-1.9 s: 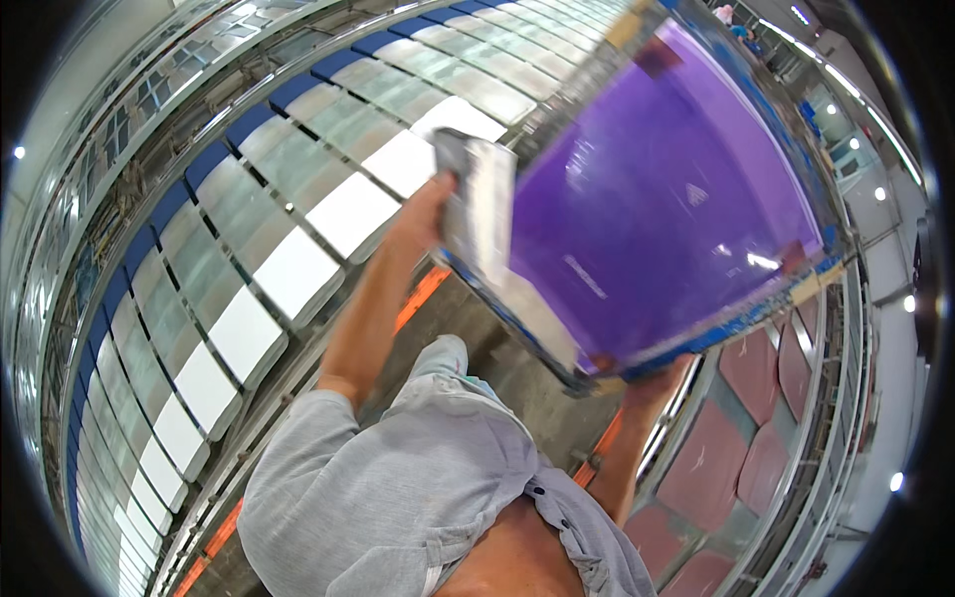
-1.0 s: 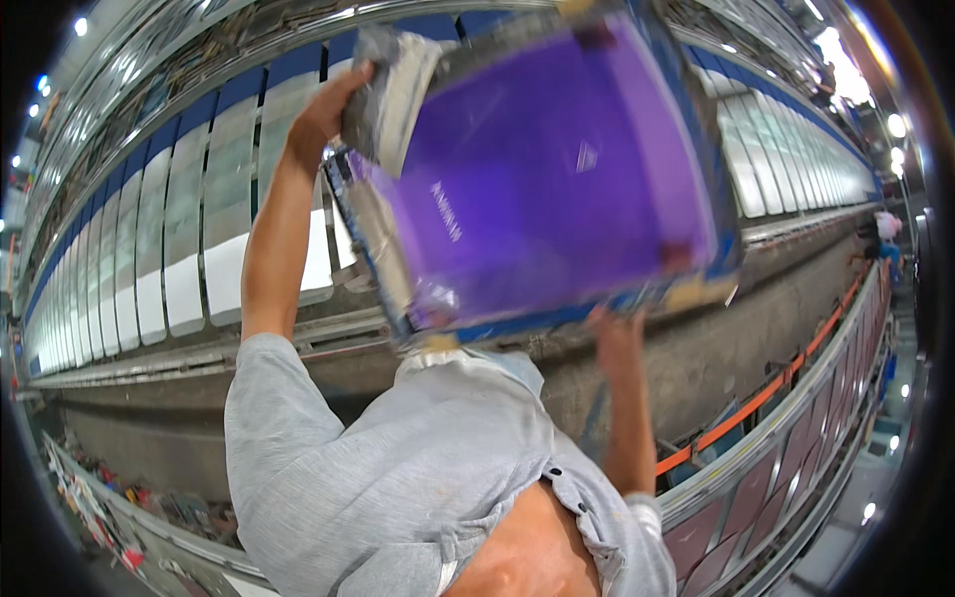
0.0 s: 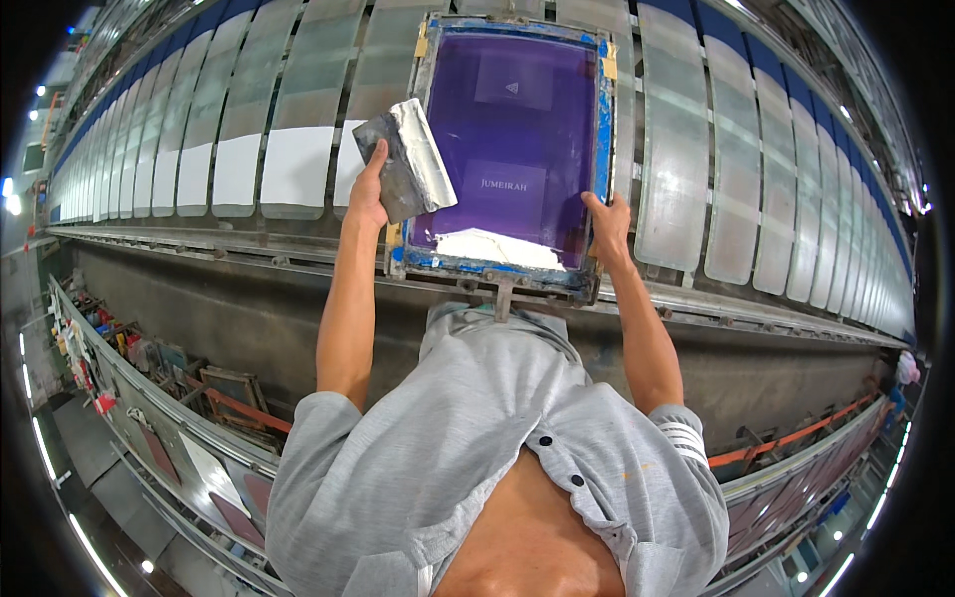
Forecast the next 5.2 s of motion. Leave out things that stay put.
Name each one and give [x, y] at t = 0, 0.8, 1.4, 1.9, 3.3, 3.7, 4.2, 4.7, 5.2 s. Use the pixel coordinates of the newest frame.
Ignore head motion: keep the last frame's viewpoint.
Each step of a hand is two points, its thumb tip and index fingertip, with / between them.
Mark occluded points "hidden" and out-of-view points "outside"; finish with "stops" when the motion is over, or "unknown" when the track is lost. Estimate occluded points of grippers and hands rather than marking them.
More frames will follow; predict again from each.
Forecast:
purple mesh printing screen with blue-taped frame: [509, 137] [500, 160] [497, 147] [499, 145] [535, 153] [554, 86] [515, 129] [499, 136] [495, 140]
metal squeegee coated with white ink: [406, 160] [521, 235] [489, 283] [507, 232] [313, 271] [336, 198] [397, 130] [395, 138] [403, 156]
left hand: [382, 140]/[400, 143] [496, 238]/[503, 228] [473, 288]/[488, 274] [488, 232]/[490, 227] [295, 287]/[300, 264] [299, 192]/[331, 152] [360, 118]/[384, 113] [367, 124]/[388, 122] [383, 140]/[394, 144]
right hand: [586, 194]/[594, 201] [575, 197]/[581, 205] [572, 199]/[575, 207] [573, 196]/[578, 202] [470, 77]/[459, 78] outside [598, 124]/[614, 132] [582, 133]/[598, 137] [574, 135]/[594, 130]

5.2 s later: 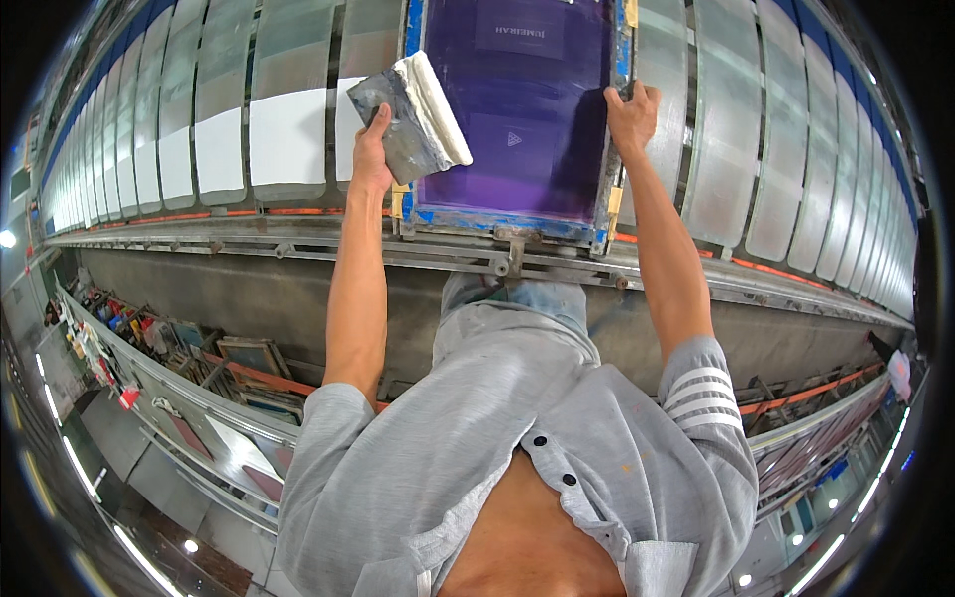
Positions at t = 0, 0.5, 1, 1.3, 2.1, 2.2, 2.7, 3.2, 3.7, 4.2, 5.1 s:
purple mesh printing screen with blue-taped frame: [516, 90] [513, 92] [524, 93] [516, 87] [516, 87] [516, 87] [516, 87] [516, 87] [513, 95] [513, 92] [419, 81]
metal squeegee coated with white ink: [410, 119] [455, 121] [428, 134] [511, 157] [508, 185] [504, 201] [514, 140] [509, 154] [508, 193] [510, 157] [398, 178]
left hand: [385, 104]/[398, 105] [447, 135]/[432, 106] [432, 146]/[428, 130] [498, 159]/[499, 154] [475, 191]/[494, 170] [470, 213]/[489, 191] [482, 133]/[494, 129] [478, 150]/[494, 141] [486, 198]/[498, 181] [481, 168]/[501, 148] [367, 184]/[376, 172]
right hand: [610, 88]/[632, 83] [605, 101]/[632, 97] [610, 107]/[640, 100] [551, 152]/[554, 133] [542, 205]/[530, 179] [537, 226]/[522, 197] [545, 142]/[531, 133] [540, 157]/[528, 143] [604, 124]/[639, 115] [607, 124]/[629, 117] [508, 109]/[534, 95]

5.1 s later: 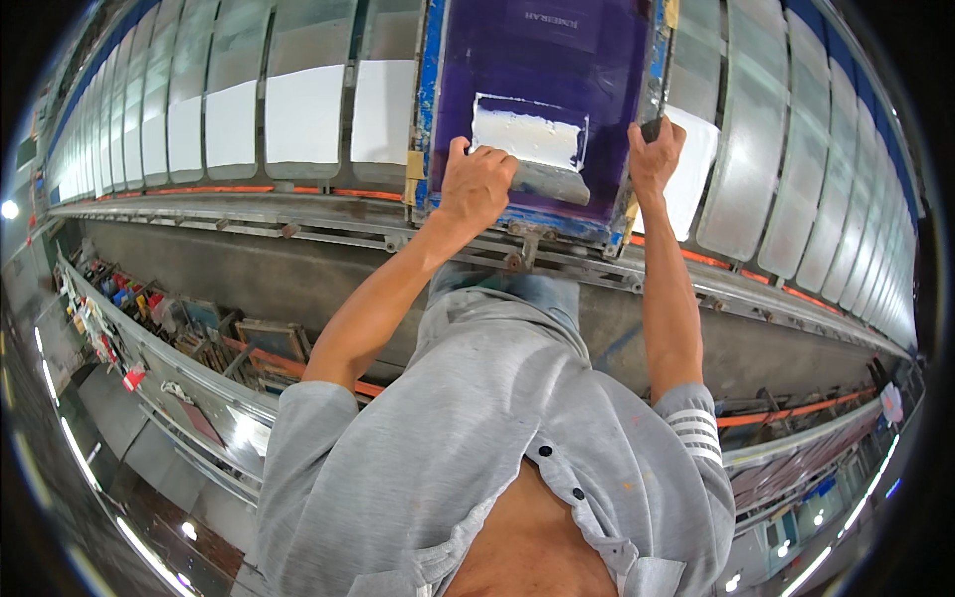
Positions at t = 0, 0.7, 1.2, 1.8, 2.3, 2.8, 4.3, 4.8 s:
purple mesh printing screen with blue-taped frame: [542, 78] [535, 79] [535, 79] [535, 79] [535, 79] [533, 81] [442, 66] [416, 69]
metal squeegee coated with white ink: [530, 179] [530, 118] [511, 189] [521, 154] [520, 171] [519, 177] [413, 172] [417, 107]
left hand: [493, 180]/[504, 169] [491, 122]/[503, 117] [478, 198]/[501, 179] [492, 146]/[509, 138] [493, 164]/[506, 156] [483, 172]/[500, 159] [388, 180]/[401, 164] [388, 111]/[404, 102]
right hand: [630, 126]/[654, 117] [560, 124]/[564, 104] [547, 211]/[537, 187] [555, 155]/[543, 142] [553, 180]/[545, 157] [618, 123]/[651, 118] [535, 98]/[562, 85] [447, 111]/[445, 101]

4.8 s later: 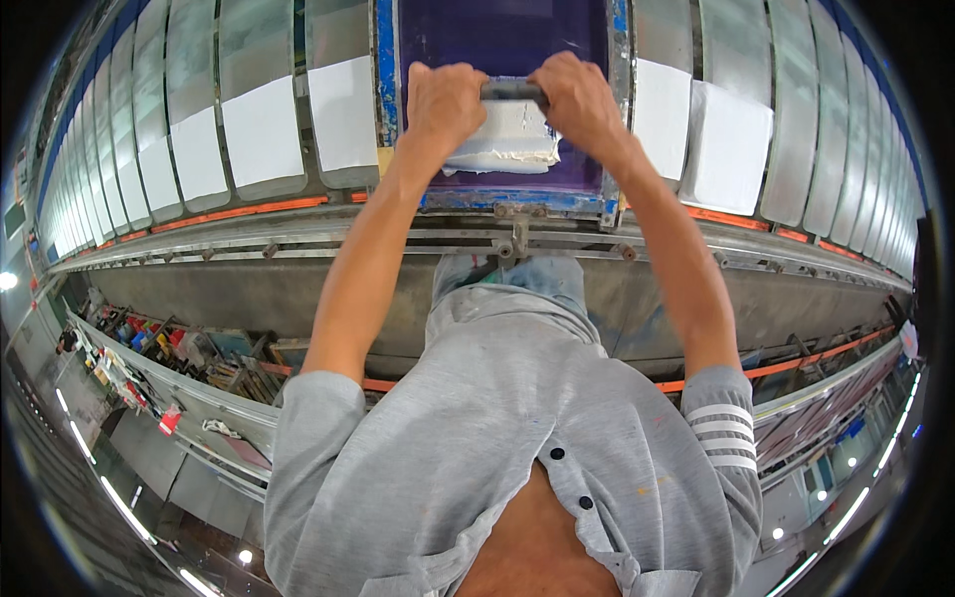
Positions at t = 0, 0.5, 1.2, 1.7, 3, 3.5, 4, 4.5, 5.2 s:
purple mesh printing screen with blue-taped frame: [503, 52] [503, 52] [503, 52] [503, 52] [377, 56] [378, 58] [365, 63] stops
metal squeegee coated with white ink: [504, 94] [500, 193] [504, 83] [503, 160] [378, 165] [372, 157] [371, 123] [373, 163] [373, 146]
left hand: [470, 98]/[484, 88] [464, 196]/[482, 174] [465, 97]/[479, 88] [466, 165]/[485, 145] [339, 184]/[355, 153] [334, 175]/[350, 150] [341, 139]/[350, 130] [346, 177]/[363, 154] [344, 143]/[361, 129]
right hand: [541, 98]/[538, 88] [540, 196]/[523, 180] [538, 89]/[526, 79] [580, 89]/[608, 69] [488, 68]/[518, 47] [479, 68]/[506, 54] [388, 103]/[406, 69] [404, 170]/[395, 161] [404, 135]/[389, 127]

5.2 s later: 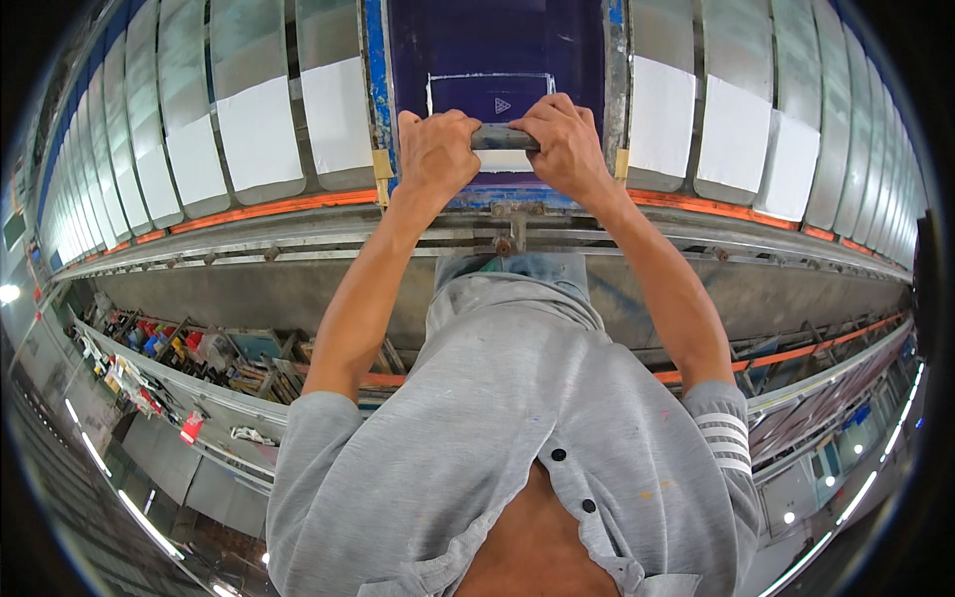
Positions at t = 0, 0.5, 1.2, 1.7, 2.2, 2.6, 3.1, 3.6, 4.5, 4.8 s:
purple mesh printing screen with blue-taped frame: [495, 48] [495, 48] [497, 48] [431, 43] [357, 57] [372, 59] [356, 66] stops
metal squeegee coated with white ink: [497, 139] [498, 150] [501, 101] [432, 165] [360, 163] [370, 168] [362, 100] [367, 204] [366, 150] [366, 172]
left hand: [463, 132]/[479, 119] [466, 153]/[479, 139] [460, 112]/[479, 93] [396, 185]/[413, 156] [325, 184]/[340, 156] [340, 187]/[353, 161] [334, 116]/[346, 101] [342, 211]/[355, 187] [339, 156]/[353, 138] [342, 179]/[352, 162]
right hand: [532, 131]/[516, 121] [529, 153]/[521, 134] [606, 78]/[628, 69] [546, 69]/[570, 57] [466, 70]/[492, 53] [469, 69]/[498, 58] [388, 100]/[387, 96] [397, 205]/[385, 193] [396, 148]/[380, 130] [447, 83]/[486, 55]

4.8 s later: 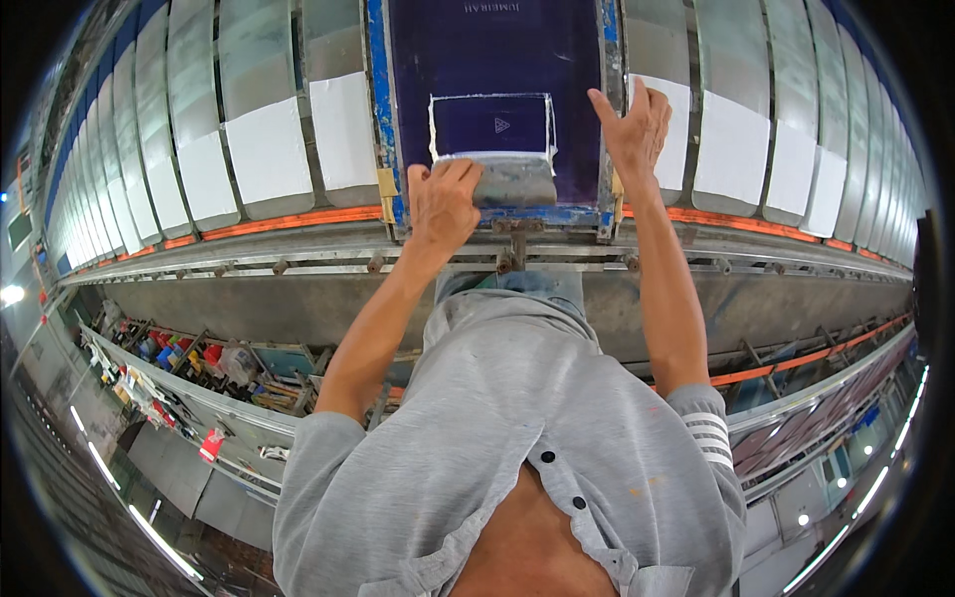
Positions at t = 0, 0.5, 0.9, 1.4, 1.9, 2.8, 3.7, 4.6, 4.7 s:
purple mesh printing screen with blue-taped frame: [495, 69] [497, 69] [458, 65] [373, 76] [381, 81] [368, 82] [368, 82] [387, 77] [382, 77]
metal squeegee coated with white ink: [497, 181] [497, 129] [462, 178] [378, 177] [381, 186] [382, 211] [378, 178] [377, 178] [372, 197]
left hand: [469, 185]/[481, 169] [453, 145]/[473, 122] [422, 198]/[441, 169] [339, 195]/[354, 169] [355, 201]/[367, 177] [352, 221]/[367, 196] [353, 180]/[367, 162] [349, 196]/[360, 168] [349, 213]/[356, 185]
right hand: [582, 104]/[617, 83] [603, 96]/[627, 83] [575, 90]/[598, 75] [479, 91]/[509, 71] [484, 87]/[513, 68] [416, 216]/[400, 198] [405, 174]/[394, 158] [489, 90]/[515, 66] [489, 87]/[514, 62]

